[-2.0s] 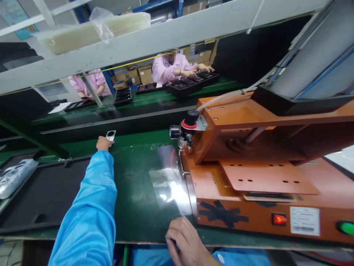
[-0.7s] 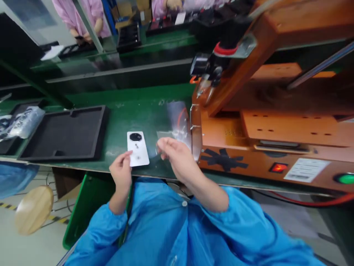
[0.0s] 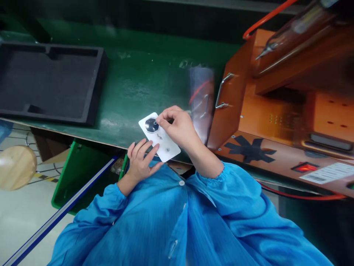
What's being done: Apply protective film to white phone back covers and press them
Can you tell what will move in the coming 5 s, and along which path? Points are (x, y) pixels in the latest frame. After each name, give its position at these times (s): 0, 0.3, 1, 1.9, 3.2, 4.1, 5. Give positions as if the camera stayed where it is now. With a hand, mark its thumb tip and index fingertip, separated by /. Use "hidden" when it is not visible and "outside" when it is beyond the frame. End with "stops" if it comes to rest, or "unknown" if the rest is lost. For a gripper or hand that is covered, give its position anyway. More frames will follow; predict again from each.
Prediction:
white phone back cover: (160, 137) (160, 137) (158, 138) (157, 137) outside (319, 97) (306, 112)
white phone back cover: hidden hidden hidden hidden hidden (200, 174) outside
left hand: (162, 161)/(158, 145) (165, 166)/(158, 144) (164, 164)/(158, 144) (163, 163)/(158, 144) outside (208, 184)/(208, 182) (226, 163)/(219, 167)
right hand: (158, 119)/(158, 123) (156, 120)/(156, 124) (158, 120)/(157, 123) (162, 124)/(161, 116) outside (332, 129)/(320, 113) (353, 190)/outside

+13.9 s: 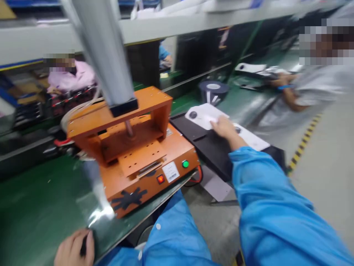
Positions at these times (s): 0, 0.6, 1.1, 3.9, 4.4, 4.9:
left hand: (90, 233)/(88, 231) (95, 242)/(91, 228) outside/(94, 249) unknown
right hand: (210, 121)/(216, 118) (138, 240)/(129, 248) (128, 250)/(120, 257) (263, 138)/(265, 138) unknown

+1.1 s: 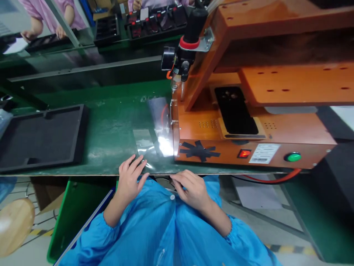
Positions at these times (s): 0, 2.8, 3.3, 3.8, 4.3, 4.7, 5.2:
clear protective film: (144, 146) (144, 146) (144, 146) (144, 146) (144, 146) (144, 146) (142, 161)
right hand: (176, 178)/(171, 178) outside unknown

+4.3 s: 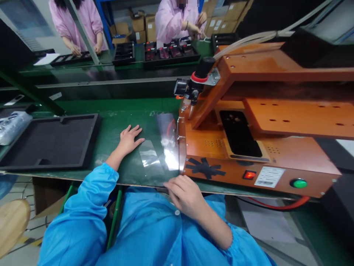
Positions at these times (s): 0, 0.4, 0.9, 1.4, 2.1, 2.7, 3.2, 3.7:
clear protective film: (149, 154) (149, 154) (146, 171) (149, 176) (152, 180) hidden hidden hidden
left hand: (142, 140)/(142, 130) (126, 153)/(127, 151) (137, 169)/(141, 167) (147, 171)/(144, 171) (146, 185)/(149, 185) (93, 200)/(93, 199) (147, 191)/(149, 176) (142, 179)/(144, 177)
right hand: (169, 186)/(163, 186) (155, 188)/(148, 179) (155, 207)/(146, 201) (158, 187)/(151, 183) (157, 177)/(154, 181) (157, 186)/(157, 191) (153, 179)/(152, 182) (155, 178)/(153, 174)

